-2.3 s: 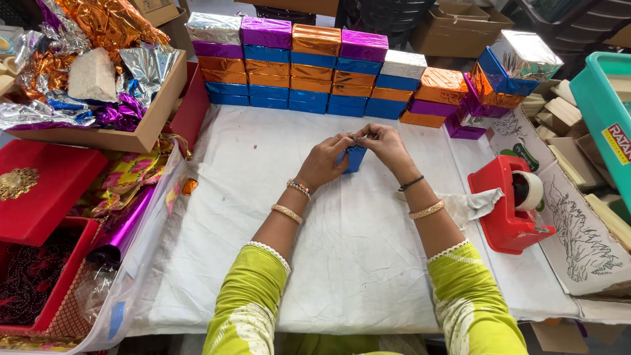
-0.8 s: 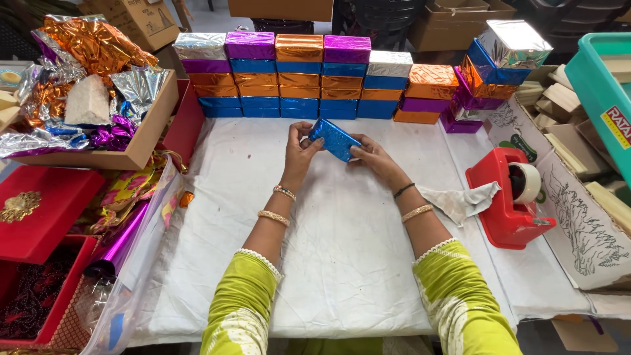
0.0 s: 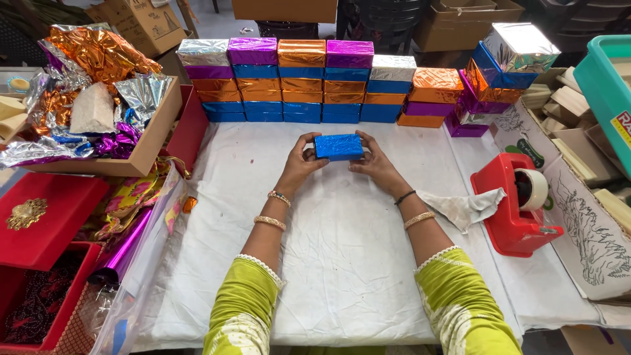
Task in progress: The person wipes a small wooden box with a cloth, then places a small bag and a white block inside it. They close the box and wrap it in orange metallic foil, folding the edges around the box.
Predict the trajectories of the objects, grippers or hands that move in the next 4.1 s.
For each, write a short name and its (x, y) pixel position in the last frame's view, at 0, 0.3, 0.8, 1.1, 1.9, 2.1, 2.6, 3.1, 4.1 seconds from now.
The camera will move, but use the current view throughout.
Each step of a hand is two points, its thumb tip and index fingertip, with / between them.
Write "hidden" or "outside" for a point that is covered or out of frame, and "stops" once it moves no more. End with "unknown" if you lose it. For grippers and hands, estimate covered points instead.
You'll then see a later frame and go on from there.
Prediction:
blue foil-wrapped box: (338, 147) (337, 151) (339, 154) (372, 118) (396, 48) stops
left hand: (328, 161)/(321, 135) (327, 166)/(322, 140) (329, 168)/(324, 144) (331, 165)/(322, 135) (332, 166)/(334, 157) (332, 167)/(334, 157) (333, 168)/(336, 159) stops
right hand: (347, 169)/(355, 132) (348, 165)/(349, 142) (349, 171)/(348, 140) (378, 138)/(382, 105) (402, 64)/(405, 36) (397, 68)/(405, 34) (417, 97)/(426, 63) (566, 95)/(566, 98) (545, 132)/(543, 116)

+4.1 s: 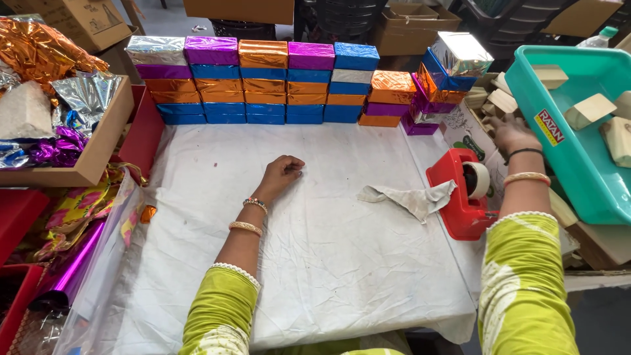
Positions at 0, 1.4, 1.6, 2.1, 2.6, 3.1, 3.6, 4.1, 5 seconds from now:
small hinged wooden box: hidden (394, 117) (320, 156) (305, 148) (318, 170) (315, 171) (321, 171) (321, 158) (325, 156)
white wiping cloth: (412, 199) (412, 199) (412, 199) (395, 196) (372, 176) (317, 167) (316, 169) (338, 166) (364, 167)
left hand: (300, 174)/(302, 165) (314, 168)/(316, 157) (300, 157)/(319, 139) (303, 170)/(302, 138) (317, 194)/(320, 161) (323, 195)/(306, 143) (319, 190)/(305, 141) (328, 177)/(306, 151) (297, 150)/(304, 152)
right hand: (490, 131)/(488, 116) (422, 103)/(416, 89) (340, 138)/(336, 127) (382, 194)/(385, 176) (366, 169)/(362, 161) (317, 177)/(316, 155) (318, 174)/(316, 166) (343, 147)/(329, 138) (353, 140)/(331, 131)

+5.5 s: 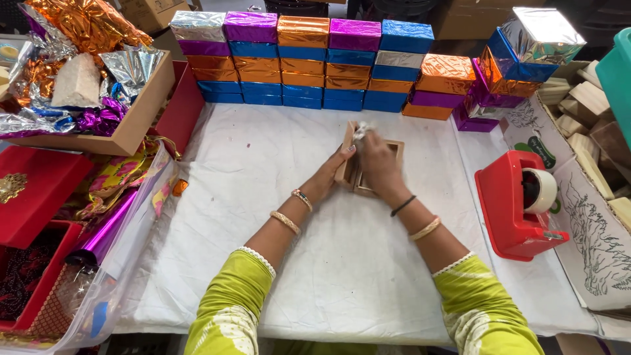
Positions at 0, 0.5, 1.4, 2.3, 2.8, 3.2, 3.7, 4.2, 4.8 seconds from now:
small hinged wooden box: (367, 163) (356, 157) (350, 160) (338, 152) stops
white wiping cloth: (362, 134) (365, 146) (392, 130) (371, 152) (374, 151) (375, 151) stops
small orange foil scrap: (179, 186) (179, 186) (179, 186) (179, 186) (168, 195) hidden hidden hidden hidden
left hand: (351, 147)/(357, 138) (343, 143)/(346, 127) (337, 138)/(338, 133) (303, 156)/(300, 136) (200, 195)/(191, 193) (183, 203)/(186, 199) (176, 216)/(178, 211) (172, 201)/(179, 194) (188, 175)/(184, 175)
right hand: (366, 144)/(365, 135) (364, 155)/(369, 149) (390, 134)/(391, 131) (376, 147)/(385, 144) unknown

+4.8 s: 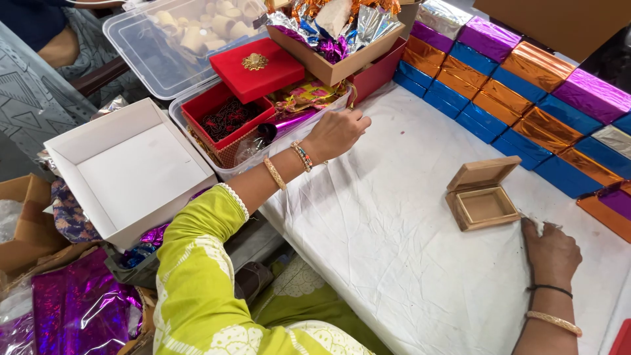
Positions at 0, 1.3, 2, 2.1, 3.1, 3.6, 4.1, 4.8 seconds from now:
white wiping cloth: (537, 223) (560, 228) (562, 228) stops
orange metallic foil sheet: (365, 5) outside outside outside (373, 9) stops
left hand: (362, 129)/(359, 128) (374, 15)/(375, 6) outside outside (362, 0)/outside (364, 9)/outside (358, 9)/outside (370, 19)/outside
right hand: (524, 222)/(540, 229) (553, 233)/(572, 231) (540, 231)/(565, 231) (541, 232)/(566, 232) (540, 229)/(564, 229) stops

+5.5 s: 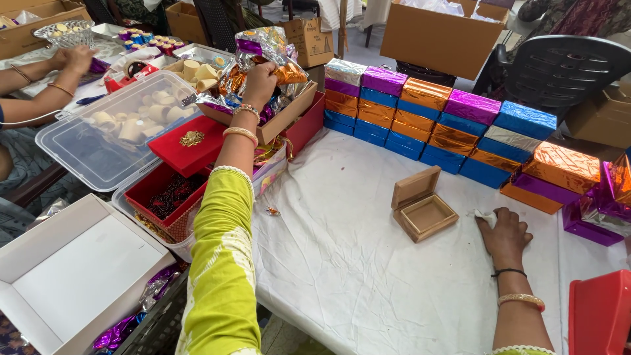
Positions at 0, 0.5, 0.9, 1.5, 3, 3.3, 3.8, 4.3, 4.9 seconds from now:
orange metallic foil sheet: (289, 74) (288, 78) (290, 79) (299, 82) (299, 83) (299, 84) (290, 75) (292, 78) (291, 81)
bunch of crumpled foil sheets: (262, 47) (262, 47) (262, 47) (262, 47) (262, 47) (262, 47) (266, 45) (273, 47) (281, 50)
left hand: (273, 72)/(278, 71) (278, 87)/(282, 80) (286, 84)/(280, 74) (283, 88)/(285, 75) (289, 82)/(291, 86) (290, 84)/(290, 87) (274, 65)/(270, 49) (268, 59)/(277, 63) (279, 104)/(280, 72)
right hand: (477, 220)/(495, 212) (476, 221)/(494, 213) (478, 210)/(497, 212) (399, 150)/(403, 143) (298, 96)/(299, 99) (296, 97)/(304, 105) (294, 105)/(296, 100) (313, 80)/(315, 85) (307, 84)/(309, 76)

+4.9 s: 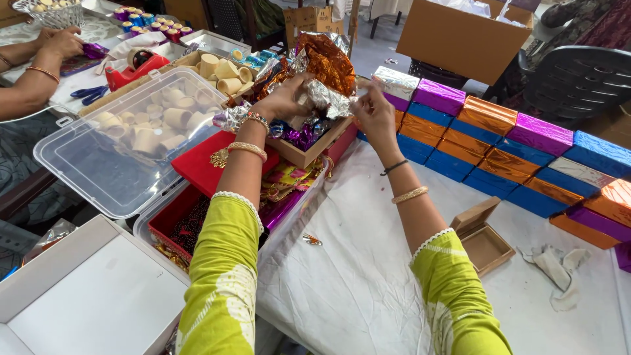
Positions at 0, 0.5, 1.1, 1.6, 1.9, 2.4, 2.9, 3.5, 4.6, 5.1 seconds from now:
orange metallic foil sheet: (331, 91) (350, 79) (352, 87) (360, 88) (378, 90) (422, 113) (481, 164) (457, 202) (383, 190) (413, 178)
white block: hidden (311, 97) (312, 104) (301, 106) (298, 106) (296, 105) (292, 100) (286, 117) stops
left hand: (313, 115)/(315, 76) (311, 115)/(311, 66) (305, 128)/(312, 74) (299, 129)/(298, 79) (300, 127)/(292, 84) (301, 126)/(286, 80) (299, 108)/(280, 81) (340, 137)/(333, 129) (348, 103)/(351, 93) (311, 110)/(302, 104)
right hand: (356, 98)/(358, 89) (364, 101)/(387, 65) (385, 91)/(380, 79) (411, 97)/(410, 90) (435, 99)/(437, 89) (485, 115)/(484, 113) (566, 178)/(571, 181) (527, 223)/(536, 214) (384, 163)/(382, 160) (435, 175)/(436, 178)

